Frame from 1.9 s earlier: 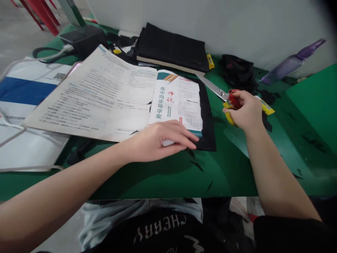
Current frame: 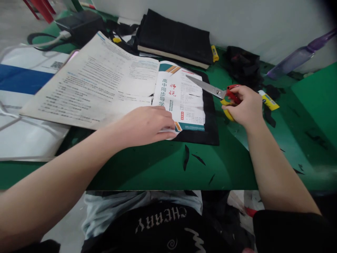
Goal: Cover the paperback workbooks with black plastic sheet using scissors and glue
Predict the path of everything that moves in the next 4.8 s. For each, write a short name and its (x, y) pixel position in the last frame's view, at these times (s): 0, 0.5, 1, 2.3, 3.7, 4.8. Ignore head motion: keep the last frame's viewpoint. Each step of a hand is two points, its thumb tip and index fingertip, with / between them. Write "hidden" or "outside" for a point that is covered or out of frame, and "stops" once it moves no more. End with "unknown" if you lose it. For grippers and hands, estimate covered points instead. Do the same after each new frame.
scissors with red and yellow handles: (221, 94) (220, 95) (222, 93) (228, 90) (215, 99) (217, 98)
left hand: (175, 133)/(174, 132) (184, 133)/(183, 133) (185, 132)/(182, 134) (169, 131)/(172, 132) (190, 130)/(185, 133) (191, 131)/(186, 134)
right hand: (221, 107)/(227, 96) (221, 107)/(226, 96) (223, 105)/(228, 94) (224, 101)/(232, 90) (225, 103)/(228, 89) (216, 133)/(213, 132)

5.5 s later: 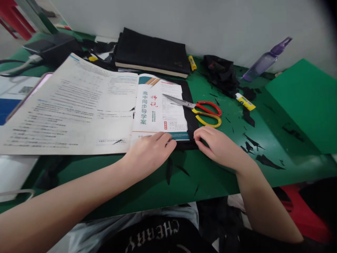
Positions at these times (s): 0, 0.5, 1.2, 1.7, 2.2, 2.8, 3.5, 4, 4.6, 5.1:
left hand: (163, 144)/(169, 145) (165, 150)/(171, 150) (167, 139)/(166, 142) (167, 151)/(166, 150) (166, 145)/(164, 146) (164, 144)/(162, 146) (182, 175)/(192, 149) (181, 173)/(191, 148) (170, 142)/(173, 137) (172, 144)/(169, 143)
right hand: (198, 142)/(198, 145) (203, 150)/(205, 154) (195, 146)/(194, 145) (196, 141)/(195, 144) (195, 140)/(192, 141) (192, 140)/(193, 140) (192, 139)/(195, 139) (200, 132)/(209, 133) (241, 106)/(246, 97) (240, 106)/(246, 102)

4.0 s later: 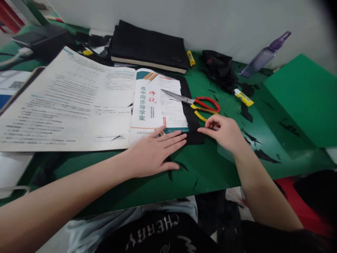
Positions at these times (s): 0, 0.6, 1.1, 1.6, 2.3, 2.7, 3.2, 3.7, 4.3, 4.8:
yellow and white glue stick: (244, 98) (244, 98) (241, 99) (244, 92) (212, 131) (227, 134) (192, 138) (172, 142) (171, 147) (176, 147)
black plastic sheet: (195, 128) (195, 128) (195, 128) (195, 128) (195, 132) (197, 137) (186, 115) stops
left hand: (180, 168)/(190, 143) (169, 138)/(172, 133) (170, 140)/(167, 139) (172, 143)/(168, 139) (171, 148)/(172, 149) (178, 161)/(175, 158) (166, 141)/(168, 134) (151, 147)/(166, 138) (152, 143)/(165, 137) (152, 142)/(163, 137)
right hand: (199, 128)/(208, 129) (240, 101)/(244, 92) (238, 103)/(244, 98) (232, 87)/(233, 83) (205, 140)/(205, 141) (217, 152)/(206, 146) (194, 122)/(201, 134) (164, 132)/(177, 147) (162, 140)/(177, 152) (182, 126)/(197, 145)

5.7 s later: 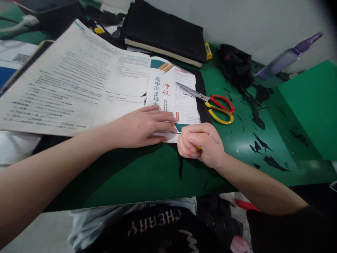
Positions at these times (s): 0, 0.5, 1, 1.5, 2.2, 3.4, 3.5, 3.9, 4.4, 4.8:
yellow and white glue stick: (195, 146) (219, 136) (201, 145) (230, 134) (235, 138) (258, 128) (246, 128) (216, 138) (240, 139) (218, 136)
right hand: (183, 139)/(196, 152) (236, 114)/(244, 130) (188, 135)/(202, 144) (246, 119)/(251, 129) (244, 135)/(250, 139) (303, 110)/(296, 123) (274, 109)/(275, 122) (209, 126)/(221, 134) (250, 135)/(261, 143) (206, 131)/(219, 136)

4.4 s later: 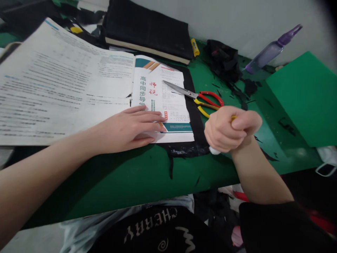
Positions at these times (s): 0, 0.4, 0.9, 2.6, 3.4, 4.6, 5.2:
scissors with red and yellow handles: (197, 96) (197, 96) (197, 96) (197, 96) (198, 96) hidden (220, 163)
yellow and white glue stick: (223, 134) (204, 133) (236, 122) (235, 87) stops
left hand: (153, 138)/(165, 133) (153, 139)/(166, 134) (153, 139)/(165, 134) (155, 140)/(165, 133) (151, 146)/(160, 138) (143, 133)/(148, 136) (146, 132)/(149, 135)
right hand: (232, 130)/(244, 137) (192, 128)/(206, 133) (260, 106)/(254, 109) unknown

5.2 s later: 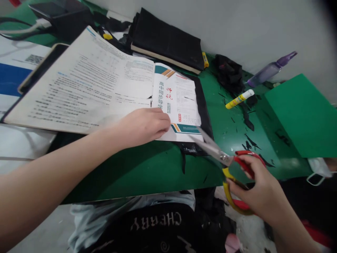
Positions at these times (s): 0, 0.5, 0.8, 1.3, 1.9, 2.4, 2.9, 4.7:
scissors with red and yellow handles: (227, 162) (215, 172) (216, 172) (213, 170) (210, 169) (210, 169) (212, 170) (209, 168)
right hand: (227, 175)/(237, 153) (220, 193)/(222, 170) (222, 192)/(224, 169) (218, 188)/(222, 166) (215, 184)/(223, 168) (214, 186)/(221, 169) (218, 186)/(226, 170) (216, 183)/(223, 167)

